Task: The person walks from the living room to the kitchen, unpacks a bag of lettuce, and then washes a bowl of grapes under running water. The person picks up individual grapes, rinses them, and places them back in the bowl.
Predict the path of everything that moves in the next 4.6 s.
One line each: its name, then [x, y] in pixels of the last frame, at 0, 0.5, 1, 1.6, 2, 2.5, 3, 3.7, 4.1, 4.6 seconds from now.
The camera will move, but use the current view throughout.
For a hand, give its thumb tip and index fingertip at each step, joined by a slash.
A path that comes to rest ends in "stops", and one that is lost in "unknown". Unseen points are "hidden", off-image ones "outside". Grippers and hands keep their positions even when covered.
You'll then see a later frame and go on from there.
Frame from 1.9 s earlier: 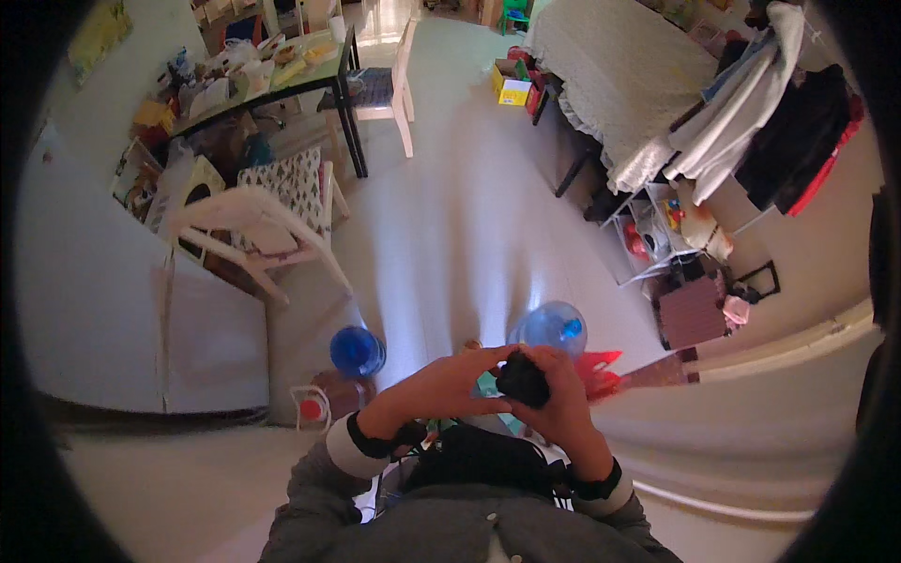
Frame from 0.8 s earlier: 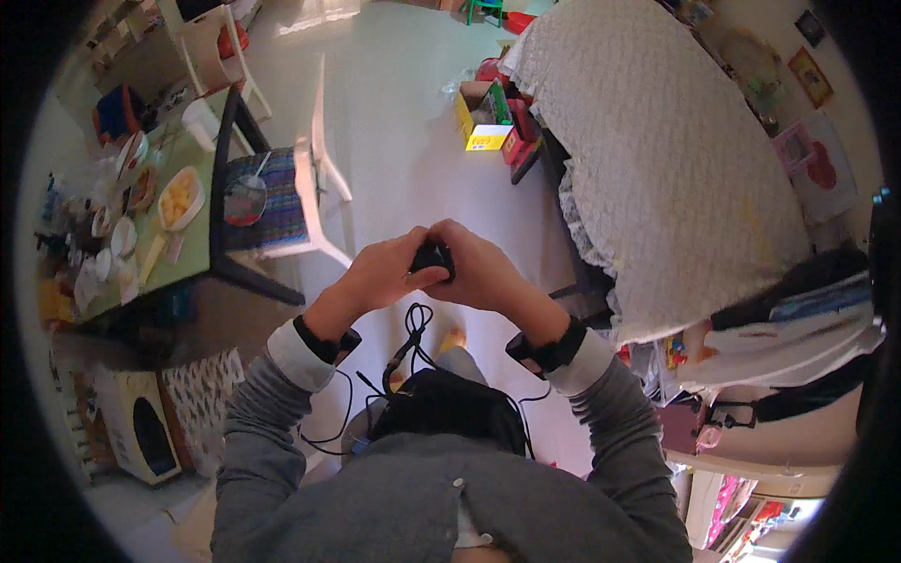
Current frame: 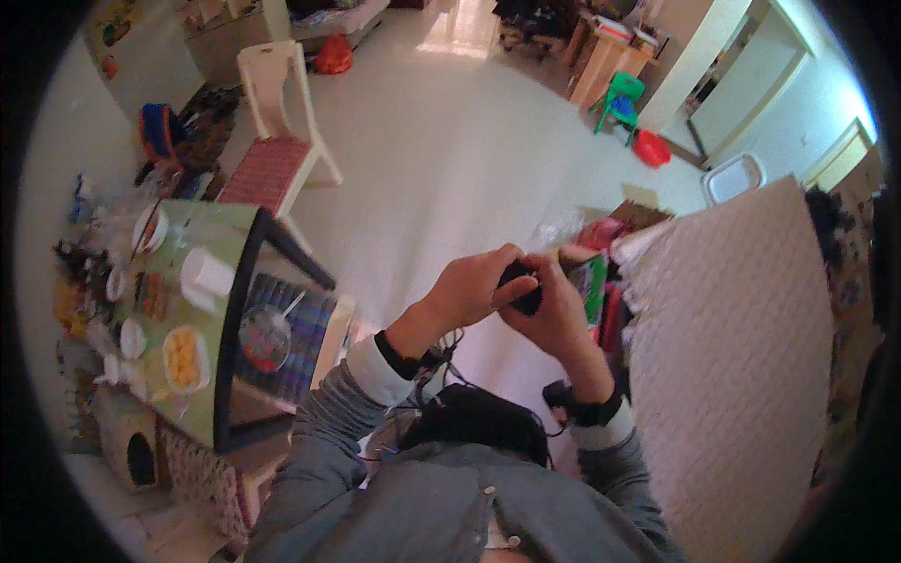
small black device: [521, 287] [503, 134] [455, 47] [449, 3] outside outside outside outside outside outside
left hand: [533, 283]/[517, 263] [504, 128]/[503, 126] [457, 47]/[444, 47] outside/[451, 6] outside outside outside outside outside outside
right hand: [504, 302]/[523, 259] [491, 143]/[498, 122] [456, 46]/[447, 41] [446, 1]/[452, 2] outside outside outside outside outside outside

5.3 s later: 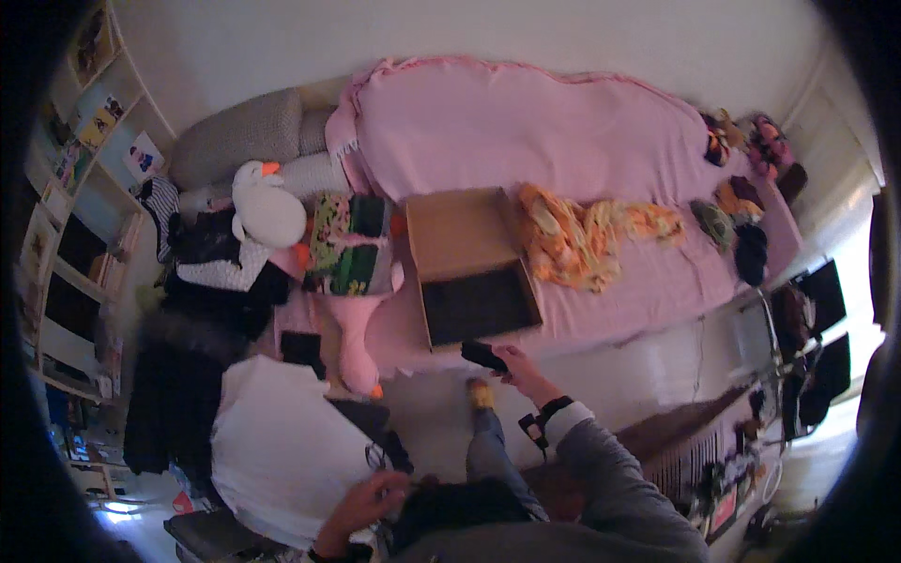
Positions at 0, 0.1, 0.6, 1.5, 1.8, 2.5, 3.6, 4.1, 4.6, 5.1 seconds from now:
small black device: [483, 355] [476, 334] [497, 291] hidden hidden hidden hidden hidden hidden hidden
brown cardboard box with hinged lid: [472, 269] [472, 269] [472, 269] [475, 276] [475, 268] [479, 307] [473, 296] [464, 296] hidden hidden
left hand: [400, 494]/[402, 481] [415, 479]/[415, 468] [428, 422]/[428, 418] [372, 301]/[376, 305] [395, 261]/[406, 266] [437, 363]/[422, 360] [431, 354]/[434, 331] [456, 411]/[457, 406] outside outside
right hand: [495, 347]/[493, 350] [483, 324]/[486, 329] [492, 288]/[502, 278] [542, 270]/[542, 269] [545, 293]/[546, 287] [557, 342]/[561, 339] [552, 348]/[542, 322] [530, 376]/[532, 376] [384, 333]/[396, 338] outside

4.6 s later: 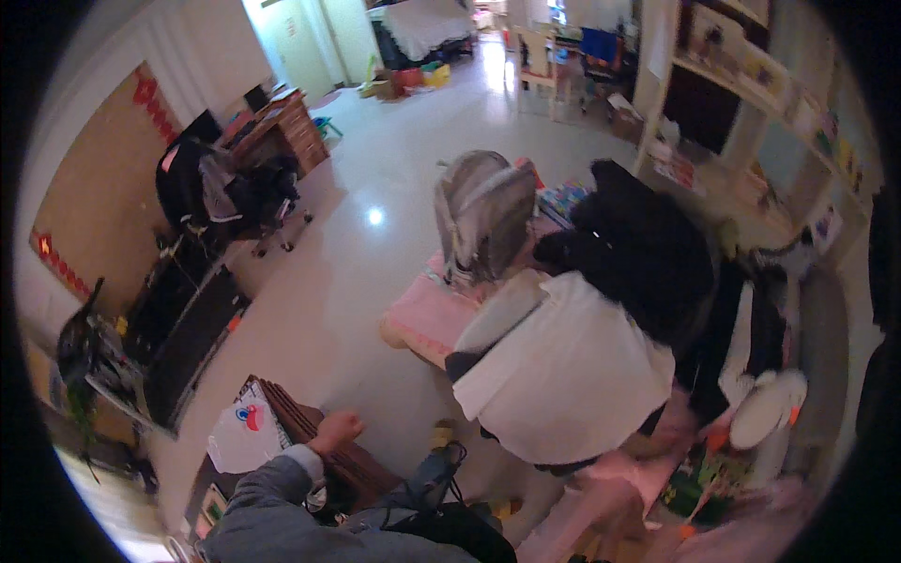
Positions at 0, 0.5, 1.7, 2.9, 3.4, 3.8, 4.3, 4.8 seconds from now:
left hand: [362, 427]/[355, 427] [291, 352]/[287, 360] [269, 142]/[284, 144] [383, 55]/[380, 58] [411, 38]/[406, 39] [414, 40]/[410, 39] [453, 19]/[450, 18] [466, 13]/[470, 15]
right hand: [621, 506]/[610, 513] [428, 294]/[435, 317] [335, 131]/[339, 138] [419, 47]/[422, 49] [447, 26]/[451, 28] [438, 25]/[441, 25] [460, 16]/[461, 14] [455, 2]/outside

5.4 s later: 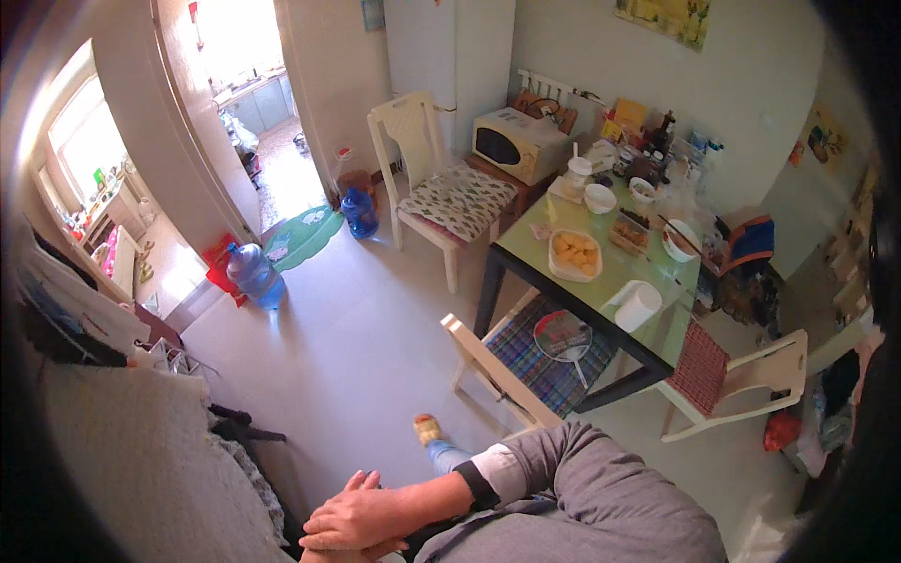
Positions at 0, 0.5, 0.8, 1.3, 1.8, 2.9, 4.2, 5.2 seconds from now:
left hand: [421, 537]/[377, 481] [274, 338]/[264, 332] [280, 284]/[286, 263] [266, 161]/[269, 166] [266, 128]/[268, 131] [256, 90]/[257, 97] [261, 73]/[260, 78] [260, 72]/[261, 71]
right hand: [339, 547]/[298, 532] [252, 324]/[230, 308] [245, 297]/[221, 289] [246, 163]/[246, 159] [257, 131]/[253, 128] [250, 109]/[252, 109] [254, 76]/[251, 75] [298, 61]/[300, 58]

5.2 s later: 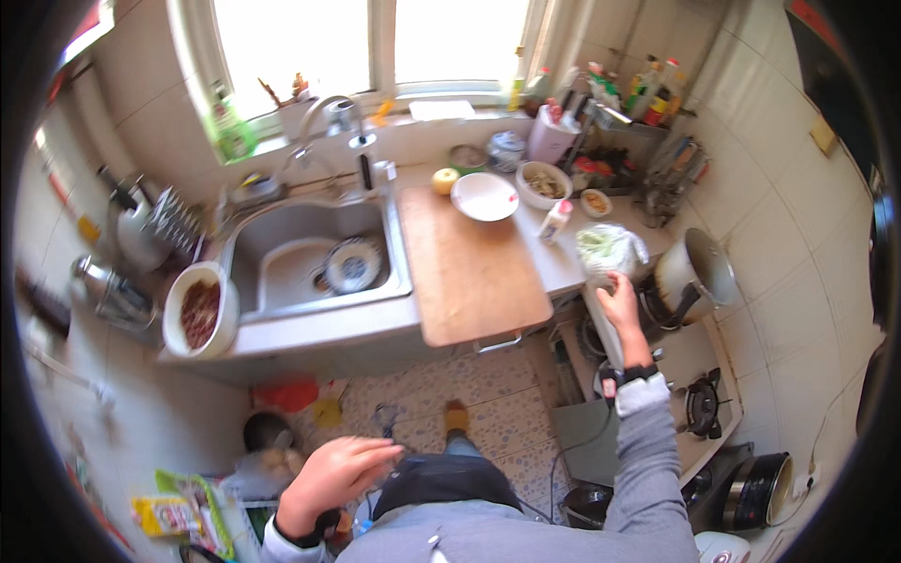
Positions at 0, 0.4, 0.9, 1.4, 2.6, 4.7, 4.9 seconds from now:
clear plastic bag with green vegetable in foam net: [608, 252] [601, 256] [604, 259] [593, 265] [453, 265] [463, 266] [465, 246]
left hand: [386, 471]/[399, 452] [402, 403]/[407, 382] [418, 383]/[424, 361] [409, 352]/[424, 331] [478, 266]/[482, 245] [391, 189]/[394, 190] [487, 260]/[497, 249]
right hand: [601, 289]/[611, 272] [622, 245]/[631, 234] [627, 243]/[630, 239] [626, 238]/[624, 230] [486, 264]/[493, 255] [563, 256]/[557, 247] [547, 249]/[541, 240]

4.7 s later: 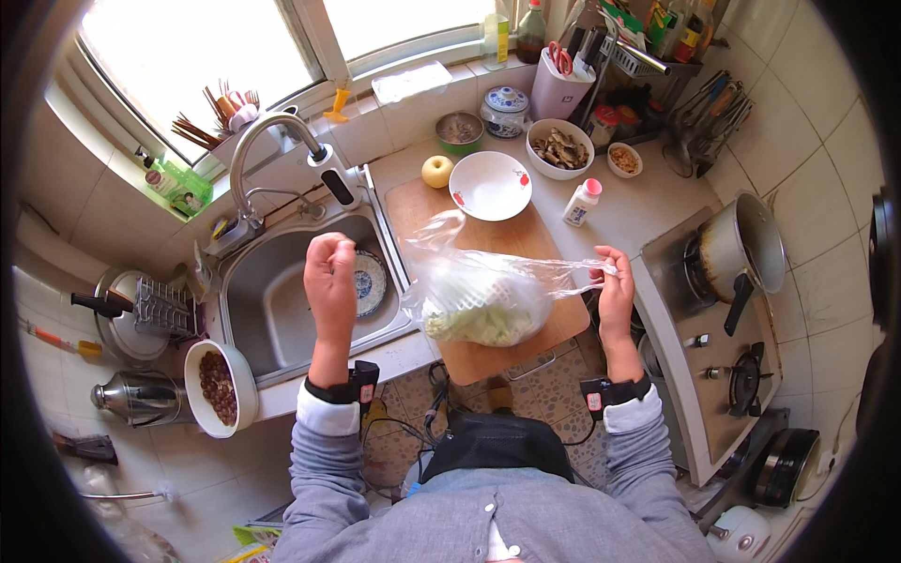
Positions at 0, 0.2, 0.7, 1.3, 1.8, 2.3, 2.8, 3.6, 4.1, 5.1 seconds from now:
clear plastic bag with green vegetable in foam net: [479, 296] [476, 296] [482, 300] [470, 305] [477, 282] [480, 278] [475, 276] [464, 274] [466, 286] [471, 287]
left hand: [362, 247]/[365, 248] [508, 310]/[518, 295] [448, 373]/[443, 366] [415, 337]/[408, 341] [427, 281]/[437, 256] [447, 272]/[447, 238] [414, 240]/[437, 236] [382, 230]/[403, 227] [412, 238]/[433, 238] [484, 261]/[486, 252]
right hand: [600, 265]/[592, 255] [583, 281]/[575, 268] [498, 359]/[492, 349] [534, 359]/[537, 351] [535, 294]/[533, 265] [520, 282]/[505, 246] [508, 267]/[496, 239] [501, 279]/[492, 240] [496, 263]/[483, 267] [684, 477]/[681, 476]

